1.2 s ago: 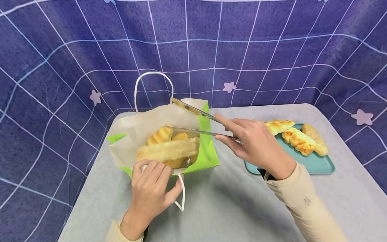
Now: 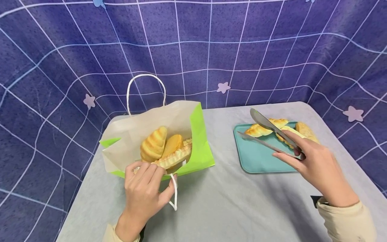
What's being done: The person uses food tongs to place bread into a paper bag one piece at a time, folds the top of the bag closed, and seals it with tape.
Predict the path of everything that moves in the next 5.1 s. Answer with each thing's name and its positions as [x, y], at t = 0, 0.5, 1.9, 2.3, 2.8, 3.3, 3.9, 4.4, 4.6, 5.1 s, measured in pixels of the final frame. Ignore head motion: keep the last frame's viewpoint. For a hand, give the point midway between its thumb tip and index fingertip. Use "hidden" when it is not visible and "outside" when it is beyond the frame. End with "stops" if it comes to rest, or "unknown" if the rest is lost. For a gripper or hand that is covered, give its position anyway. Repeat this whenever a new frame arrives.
metal food tongs: [279, 141] [287, 147] [289, 136] [287, 136] [282, 136] [278, 135] [262, 136] [219, 140] [210, 139] [201, 133]
croissant with pale underside: [266, 128] [266, 128] [266, 128] [268, 127] [256, 126] [246, 120] [216, 118] [166, 127] [156, 128] [157, 138]
right hand: [274, 145] [282, 147] [286, 136] [285, 137] [280, 139] [279, 138] [266, 142] [225, 145] [213, 144] [206, 138]

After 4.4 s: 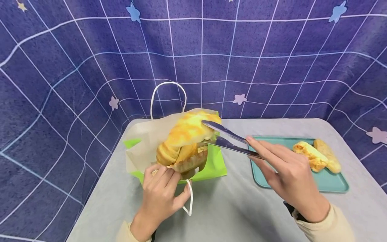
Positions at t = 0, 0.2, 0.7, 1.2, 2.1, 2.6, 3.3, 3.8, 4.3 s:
metal food tongs: [242, 145] [232, 143] [224, 138] [247, 139] [336, 165] [340, 169] [338, 173] [336, 174] [333, 168]
croissant with pale underside: [193, 128] [183, 129] [180, 140] [176, 152] stops
braided golden bread: [310, 155] [310, 155] [310, 155] [310, 155] [310, 155] [310, 155] [310, 155] [313, 152] [307, 144]
right hand: [247, 150] [235, 148] [228, 142] [251, 144] [334, 169] [341, 175] [337, 180] [335, 180] [333, 174]

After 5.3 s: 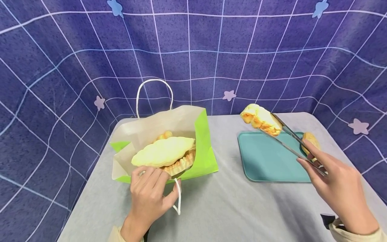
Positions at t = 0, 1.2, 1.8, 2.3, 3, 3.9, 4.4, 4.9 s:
metal food tongs: [296, 146] [222, 137] [211, 134] [238, 133] [294, 143] [331, 164] [333, 165] [327, 161]
braided golden bread: [261, 120] [178, 119] [170, 119] [184, 130] stops
right hand: [297, 153] [226, 142] [213, 139] [237, 138] [294, 148] [331, 170] [332, 171] [326, 165]

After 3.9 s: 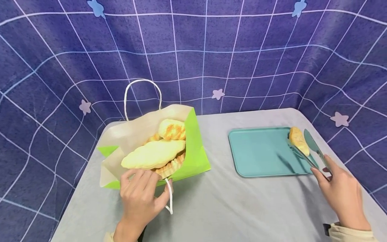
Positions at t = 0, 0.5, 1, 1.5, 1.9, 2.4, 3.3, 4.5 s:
metal food tongs: [315, 157] [317, 158] [312, 154] [313, 155] [311, 150] [298, 136] [216, 131] [237, 135]
flat oval bread: [299, 141] [299, 141] [299, 141] [294, 140] [293, 135] [274, 116] [176, 117] [152, 173]
right hand: [315, 162] [316, 164] [310, 158] [309, 158] [311, 154] [296, 141] [221, 137] [236, 142]

